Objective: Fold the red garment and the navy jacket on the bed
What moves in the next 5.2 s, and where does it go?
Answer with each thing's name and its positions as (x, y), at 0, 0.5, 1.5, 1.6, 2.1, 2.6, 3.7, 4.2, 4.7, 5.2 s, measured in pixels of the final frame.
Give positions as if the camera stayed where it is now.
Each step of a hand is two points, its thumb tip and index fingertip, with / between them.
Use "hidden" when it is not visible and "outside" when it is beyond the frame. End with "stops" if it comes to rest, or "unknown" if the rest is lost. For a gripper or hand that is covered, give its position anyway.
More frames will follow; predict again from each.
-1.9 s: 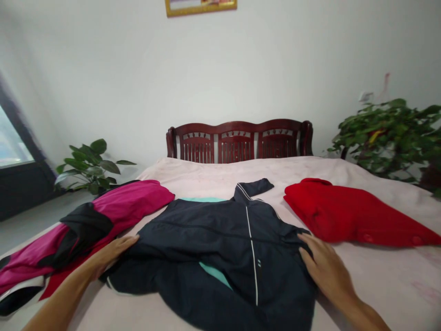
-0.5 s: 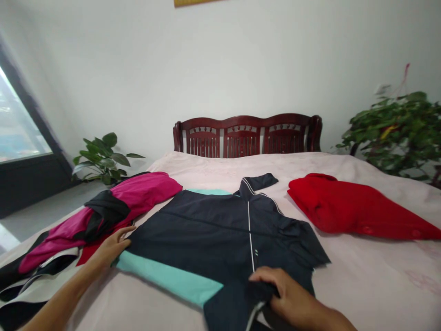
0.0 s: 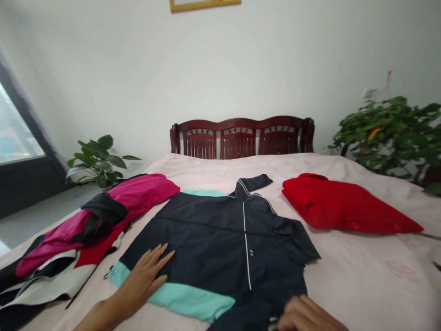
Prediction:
navy jacket with mint panels: (215, 236) (217, 238) (225, 252) (227, 251) (229, 240) (229, 231) (227, 240) (222, 249) (224, 248) (227, 234)
left hand: (166, 274)/(176, 253) (166, 273)/(176, 253) (172, 262)/(172, 276) (183, 238)/(186, 241) (180, 198)/(179, 198) unknown

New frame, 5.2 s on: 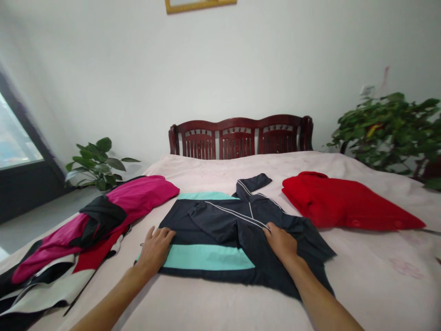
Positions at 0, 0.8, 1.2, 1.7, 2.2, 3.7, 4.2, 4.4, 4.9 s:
navy jacket with mint panels: (227, 234) (229, 235) (230, 235) (228, 234) (228, 234) (228, 234) (227, 238) (225, 246) (222, 247)
left hand: (169, 244)/(178, 239) (218, 266)/(230, 263) (229, 245)/(223, 219) (185, 233)/(184, 222) (148, 242)/(143, 239) (150, 251)/(146, 244) (154, 247)/(152, 250) unknown
right hand: (265, 227)/(267, 231) (256, 281)/(234, 264) (247, 293)/(230, 286) (298, 268)/(284, 258) (306, 267)/(295, 257) (305, 262)/(297, 257) (304, 284)/(280, 265) (311, 296)/(283, 284) (250, 282)/(239, 254)

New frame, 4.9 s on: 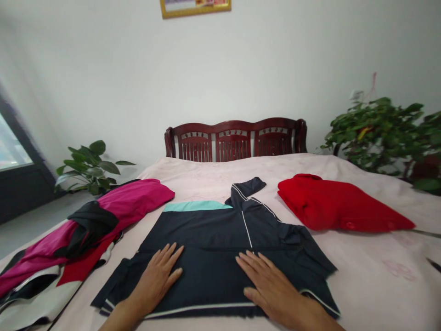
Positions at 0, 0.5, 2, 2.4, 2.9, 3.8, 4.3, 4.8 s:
navy jacket with mint panels: (217, 253) (221, 251) (223, 259) (223, 257) (226, 258) (225, 261) (225, 261) (221, 260)
left hand: (180, 268)/(185, 247) (166, 245)/(171, 239) (207, 241)/(211, 224) (211, 241)/(216, 232) (239, 205)/(245, 216) (181, 227)/(178, 227) (169, 208)/(165, 210) (161, 219)/(156, 212)
right hand: (245, 290)/(234, 261) (261, 237)/(256, 242) (259, 224)/(256, 224) (243, 205)/(241, 203) (260, 224)/(255, 222) (264, 227)/(263, 232) (266, 228)/(267, 232) (264, 221)/(266, 225)

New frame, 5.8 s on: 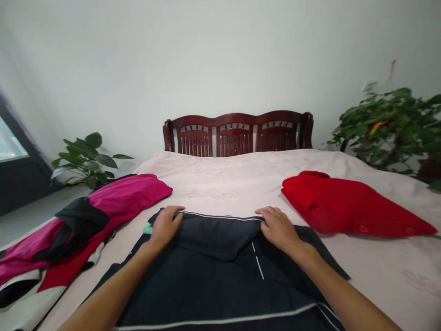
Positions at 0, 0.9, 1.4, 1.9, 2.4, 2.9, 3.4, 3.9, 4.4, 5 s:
left hand: (183, 214)/(186, 211) (178, 236)/(177, 223) (123, 261)/(122, 258) (126, 255)/(125, 256) (144, 250)/(147, 237) (177, 239)/(174, 226) unknown
right hand: (262, 225)/(253, 217) (259, 234)/(260, 222) (231, 270)/(230, 245) (227, 280)/(226, 255) (228, 279)/(227, 255) unknown

